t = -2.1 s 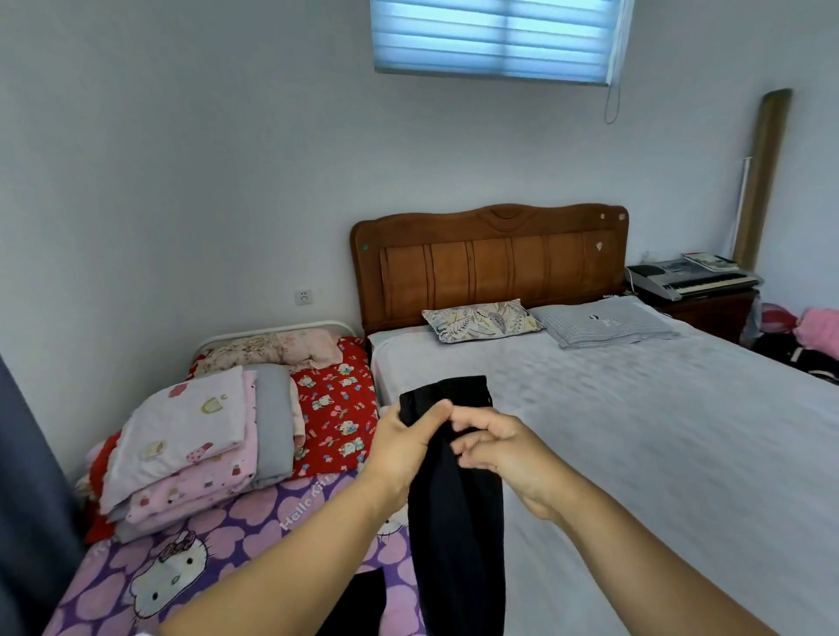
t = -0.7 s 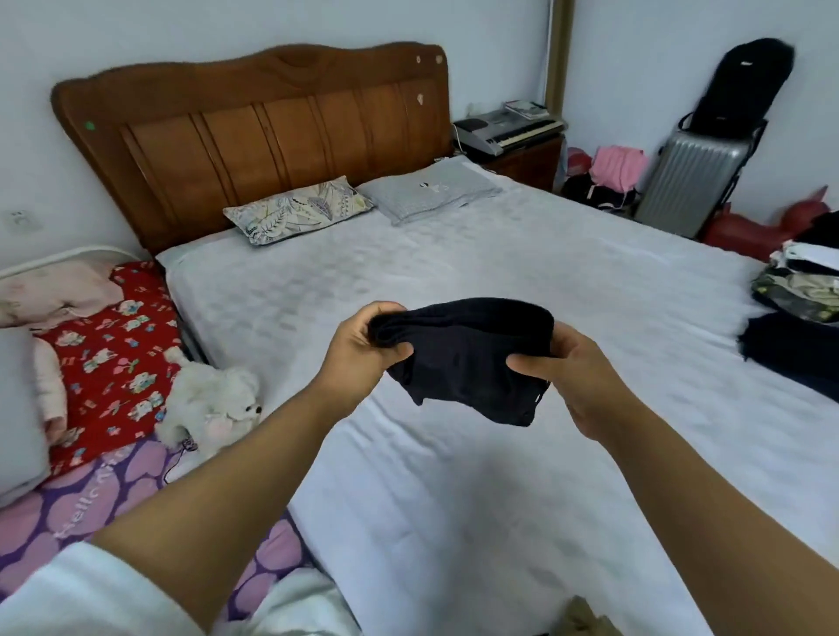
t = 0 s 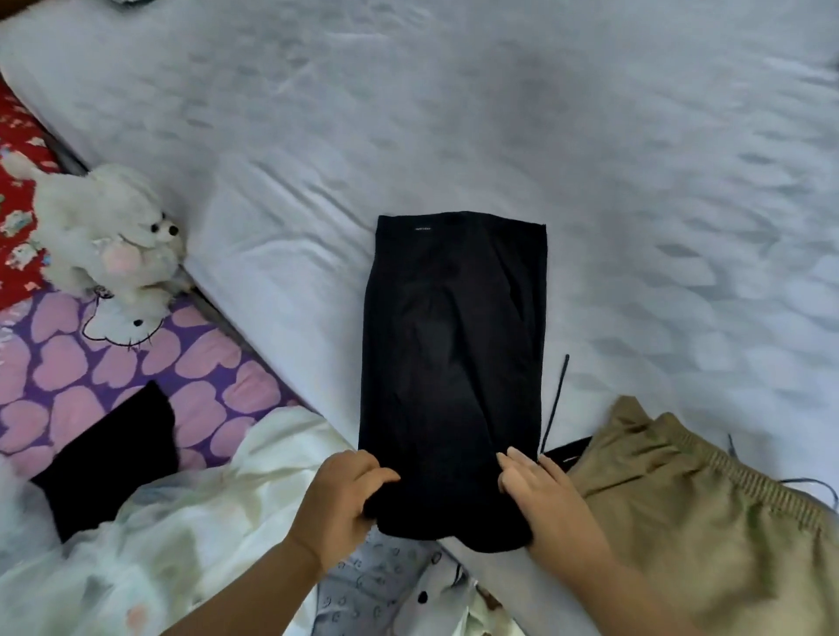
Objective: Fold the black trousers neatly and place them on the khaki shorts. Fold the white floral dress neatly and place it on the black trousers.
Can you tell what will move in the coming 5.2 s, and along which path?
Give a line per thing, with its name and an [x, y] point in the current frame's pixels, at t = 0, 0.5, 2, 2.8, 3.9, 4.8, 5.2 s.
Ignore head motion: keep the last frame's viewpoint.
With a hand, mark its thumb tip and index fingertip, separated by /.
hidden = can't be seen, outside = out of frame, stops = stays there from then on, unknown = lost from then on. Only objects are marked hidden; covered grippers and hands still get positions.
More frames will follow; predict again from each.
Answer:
black trousers: [454, 380] [441, 366] [453, 343] [742, 575] [530, 521] stops
white floral dress: [184, 548] [184, 548] [184, 548] [184, 548] [184, 548] outside hidden
left hand: [370, 536]/[397, 487] [363, 438]/[376, 448] [418, 327]/[432, 277] [662, 494]/[687, 449] outside/[208, 626] outside outside
right hand: [518, 501]/[489, 478] [496, 454]/[488, 448] [494, 346]/[485, 293] outside [245, 583]/[266, 582] outside outside

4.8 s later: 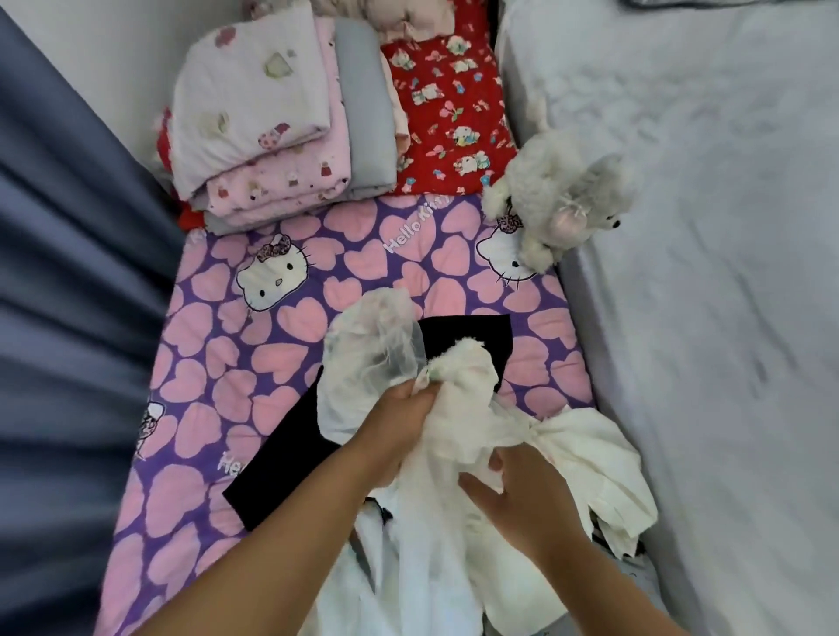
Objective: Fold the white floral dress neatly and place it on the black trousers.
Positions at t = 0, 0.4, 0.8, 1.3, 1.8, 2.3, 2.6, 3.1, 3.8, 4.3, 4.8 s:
white floral dress: [439, 485] [471, 515] [552, 538] [473, 547] [459, 532] [478, 502] [505, 486] [603, 468] [751, 451] [779, 450] outside
left hand: [442, 380]/[460, 385] [521, 369]/[534, 363] [456, 483]/[462, 514] [423, 527]/[427, 536] [442, 482]/[407, 420] [416, 447]/[422, 449] [468, 350]/[484, 361] outside unknown
right hand: [457, 471]/[478, 458] [533, 422]/[532, 392] outside [533, 531]/[531, 510] [434, 486]/[432, 418] [555, 442]/[540, 429] [674, 379]/[662, 370] outside unknown

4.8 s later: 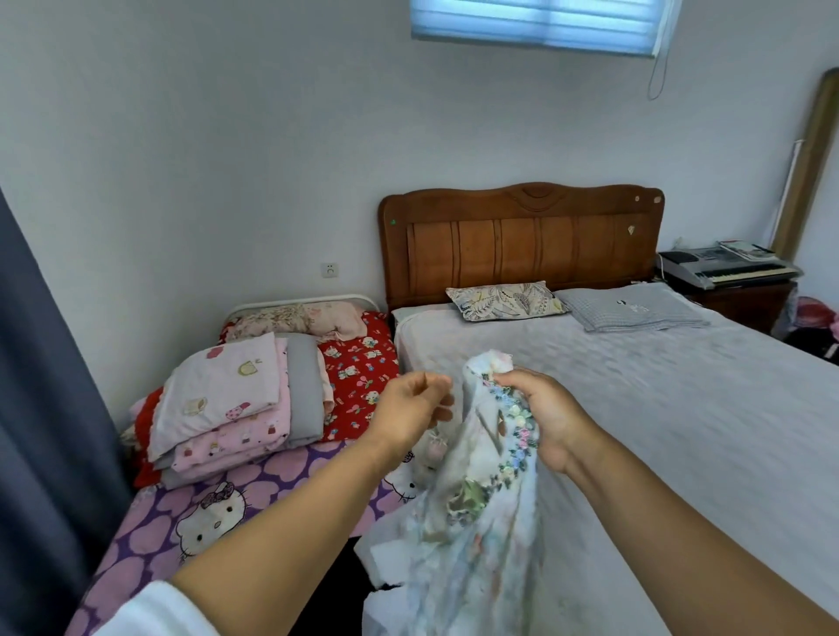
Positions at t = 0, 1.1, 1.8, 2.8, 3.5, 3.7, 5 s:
white floral dress: [472, 518] [494, 497] [530, 500] [586, 513] [616, 445] [660, 387] [740, 412]
left hand: [445, 379]/[454, 394] [395, 422]/[413, 420] [426, 347]/[426, 372] [533, 452]/[507, 448] [529, 283]/[536, 283] [592, 226]/[596, 221] [674, 307]/[680, 314]
right hand: [486, 382]/[478, 386] [589, 329]/[572, 333] [590, 350]/[586, 344] [677, 344]/[647, 334] [758, 321]/[759, 295] [814, 250]/[834, 206] outside

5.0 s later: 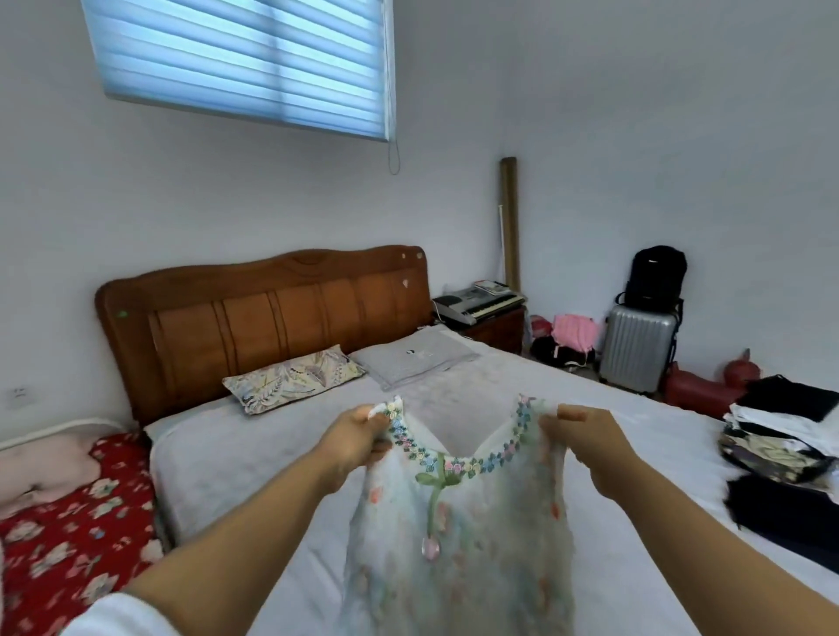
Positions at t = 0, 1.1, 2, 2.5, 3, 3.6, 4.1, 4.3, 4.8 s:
white floral dress: [459, 531] [473, 560] outside outside outside outside outside outside outside
left hand: [384, 418]/[391, 425] [369, 449]/[386, 456] outside outside outside outside outside outside outside
right hand: [543, 425]/[554, 441] [584, 474]/[569, 458] outside outside outside outside outside outside [400, 619]/[407, 574]

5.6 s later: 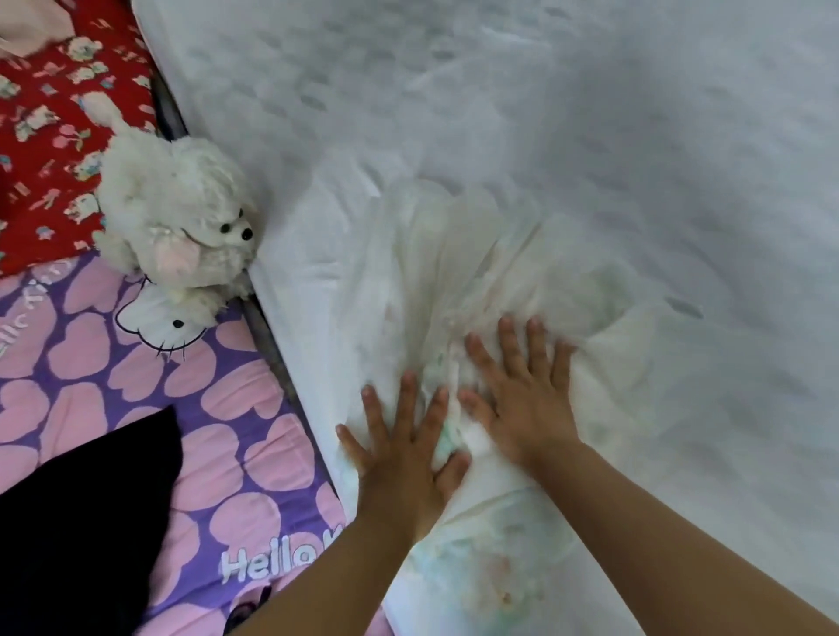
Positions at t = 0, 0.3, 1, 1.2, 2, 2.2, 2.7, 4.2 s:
white floral dress: [485, 393] [487, 405] [484, 416] [486, 418] [487, 430] [489, 436] outside outside
left hand: [465, 447]/[440, 386] [467, 440]/[429, 372] [450, 344]/[350, 308] [474, 355]/[421, 337] [466, 378]/[420, 373] [480, 380]/[404, 378] unknown
right hand: [460, 386]/[474, 328] [480, 381]/[492, 331] [541, 412]/[644, 385] [553, 425]/[607, 370] [570, 450]/[585, 449] [620, 460]/[637, 471] unknown

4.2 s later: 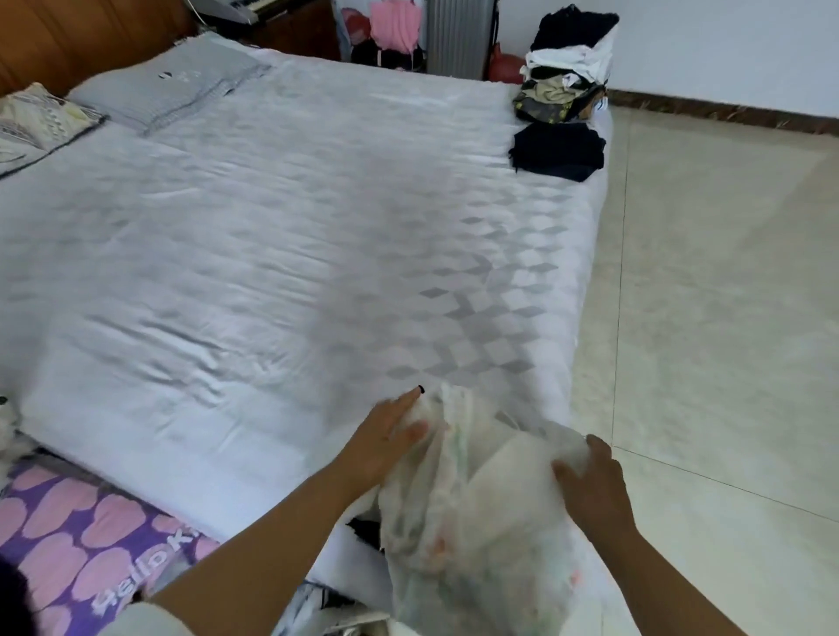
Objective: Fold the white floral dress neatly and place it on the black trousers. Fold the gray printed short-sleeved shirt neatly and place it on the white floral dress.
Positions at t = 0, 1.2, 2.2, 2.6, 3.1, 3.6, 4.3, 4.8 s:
white floral dress: [478, 505] [460, 487] [268, 484] stops
gray printed short-sleeved shirt: [305, 610] [305, 610] [305, 610] [305, 610] [305, 610] outside outside outside
left hand: [436, 428]/[423, 384] [451, 510]/[442, 425] outside outside outside outside outside outside
right hand: [557, 463]/[581, 444] [452, 495]/[478, 438] [213, 609]/[235, 603] outside outside outside outside outside/[232, 592]

